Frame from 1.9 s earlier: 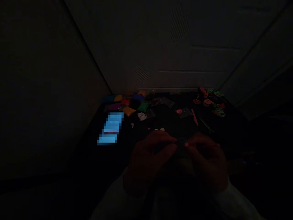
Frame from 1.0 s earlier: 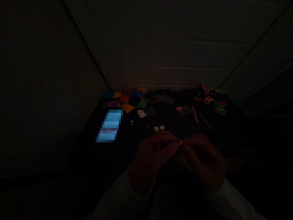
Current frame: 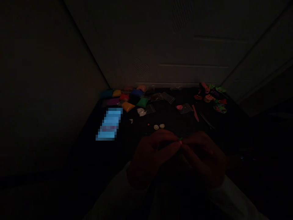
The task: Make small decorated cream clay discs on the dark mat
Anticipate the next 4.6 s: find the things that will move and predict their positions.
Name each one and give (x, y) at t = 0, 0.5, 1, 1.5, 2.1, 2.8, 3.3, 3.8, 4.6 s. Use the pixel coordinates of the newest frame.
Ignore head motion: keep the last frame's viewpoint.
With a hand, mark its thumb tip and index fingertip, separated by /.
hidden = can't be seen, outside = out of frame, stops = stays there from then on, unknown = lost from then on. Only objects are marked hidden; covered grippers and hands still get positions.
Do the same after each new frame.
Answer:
small pink clay piece: (180, 142) (181, 143) (181, 143) (182, 144) (163, 131) (160, 122) (163, 122) stops
left hand: (180, 144)/(181, 145) (179, 144)/(181, 146) (179, 144)/(183, 145) (179, 144)/(186, 143) (163, 134)/(162, 131) (159, 123)/(159, 122) (161, 125)/(162, 122) stops
right hand: (182, 148)/(182, 145) (182, 148)/(182, 146) (181, 147)/(184, 145) (181, 148)/(186, 144) (186, 131)/(184, 126) (175, 126)/(173, 119) (166, 124)/(163, 119) stops

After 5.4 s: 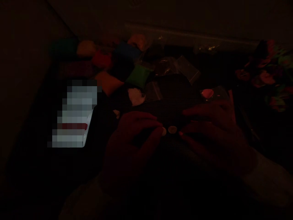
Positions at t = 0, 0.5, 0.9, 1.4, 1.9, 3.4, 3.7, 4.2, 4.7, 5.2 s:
cream clay disc with pink marking: (173, 130) (173, 130) (175, 129) (179, 132) (187, 135) outside outside outside outside (219, 211)
small pink clay piece: (181, 133) (179, 132) (181, 131) (182, 133) (188, 133) outside outside outside outside (225, 215)
left hand: (159, 131)/(162, 127) (173, 137)/(170, 125) (176, 131)/(175, 126) (178, 134)/(179, 129) (187, 144)/(184, 130) outside outside outside outside/(222, 211) outside/(222, 212)
right hand: (187, 135)/(185, 131) (183, 133)/(181, 129) (186, 130)/(183, 128) (189, 133)/(184, 129) (214, 138)/(206, 118) unknown

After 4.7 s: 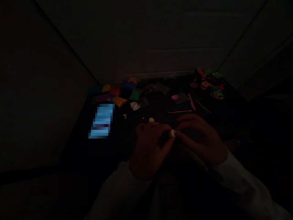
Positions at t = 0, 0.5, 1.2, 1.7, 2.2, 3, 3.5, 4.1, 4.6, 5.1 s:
cream clay disc with pink marking: (173, 133) (172, 133) (171, 133) (167, 129) (168, 131) (169, 131) (160, 121) (160, 118) stops
small pink clay piece: (175, 133) (173, 132) (173, 132) (169, 129) (171, 131) (173, 130) (181, 126) (180, 126) stops
left hand: (171, 137)/(171, 130) (172, 137)/(171, 131) (172, 138)/(169, 130) (168, 134)/(166, 126) (167, 136)/(166, 127) (168, 136)/(169, 128) (160, 124)/(160, 118) (160, 121)/(158, 116) (161, 119)/(162, 116) (158, 120)/(158, 112)
right hand: (179, 136)/(177, 131) (179, 134)/(178, 130) (181, 131)/(179, 129) (177, 121)/(175, 121) (177, 137)/(176, 128) (176, 135)/(174, 130) (184, 128)/(183, 126) (183, 129)/(182, 126) stops

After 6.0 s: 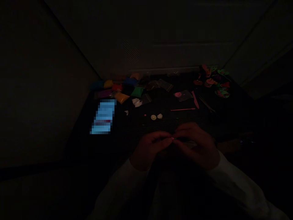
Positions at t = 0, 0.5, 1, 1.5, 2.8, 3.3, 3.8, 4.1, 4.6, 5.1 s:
small pink clay piece: (173, 139) (172, 138) (171, 137) (172, 136) (153, 123) hidden hidden hidden (149, 119) (151, 117)
left hand: (172, 139)/(172, 137) (171, 138)/(171, 136) (171, 137)/(170, 136) (171, 137)/(171, 135) (153, 124)/(152, 119) (147, 116)/(148, 115) (148, 115)/(146, 111) (147, 112)/(148, 109) (148, 115)/(147, 114) (152, 120)/(152, 112)
right hand: (176, 142)/(173, 137) (177, 142)/(174, 138) (178, 140)/(175, 137) (176, 140)/(173, 137) (183, 119)/(181, 117) (183, 119)/(181, 117) (184, 118)/(182, 117) (185, 118)/(183, 117) (188, 116)/(186, 114) (191, 115)/(189, 113)

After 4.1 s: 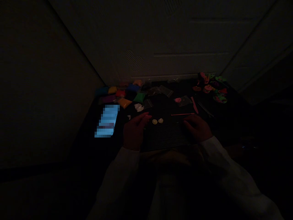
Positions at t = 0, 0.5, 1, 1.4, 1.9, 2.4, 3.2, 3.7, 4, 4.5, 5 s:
small pink clay piece: hidden (151, 123) (152, 121) hidden hidden hidden hidden (162, 134) hidden hidden hidden
left hand: (149, 117)/(149, 114) (150, 119)/(149, 118) (154, 124)/(153, 117) (148, 122)/(151, 124) (146, 122)/(146, 123) (139, 121)/(139, 118) (165, 138)/(168, 133) (164, 142)/(164, 133) (168, 142)/(170, 135) (156, 121)/(155, 118) (161, 119)/(160, 117)
right hand: (185, 122)/(183, 121) (188, 120)/(186, 119) (191, 119)/(189, 118) stops

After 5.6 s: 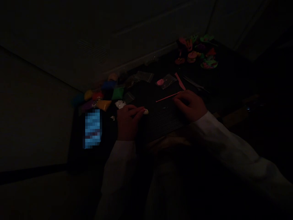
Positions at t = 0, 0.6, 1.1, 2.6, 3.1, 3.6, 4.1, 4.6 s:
cream clay disc with swirl: (139, 115) (139, 115) (139, 115) (139, 115) (139, 115) (140, 115) (135, 118) (137, 124)
small pink clay piece: hidden hidden hidden (145, 111) (157, 114) (152, 118) (153, 120) hidden
left hand: (142, 110)/(142, 108) (137, 113)/(138, 111) (143, 111)/(143, 109) (147, 113)/(145, 110) (146, 113)/(140, 103) (143, 118)/(138, 106) (139, 122)/(130, 104) (140, 130)/(130, 110)
right hand: (175, 100)/(173, 100) (176, 99)/(174, 99) (176, 100)/(174, 99) (146, 110)/(145, 109) (158, 115)/(156, 113) (152, 118)/(152, 116) (152, 121)/(151, 115) (153, 121)/(156, 117)

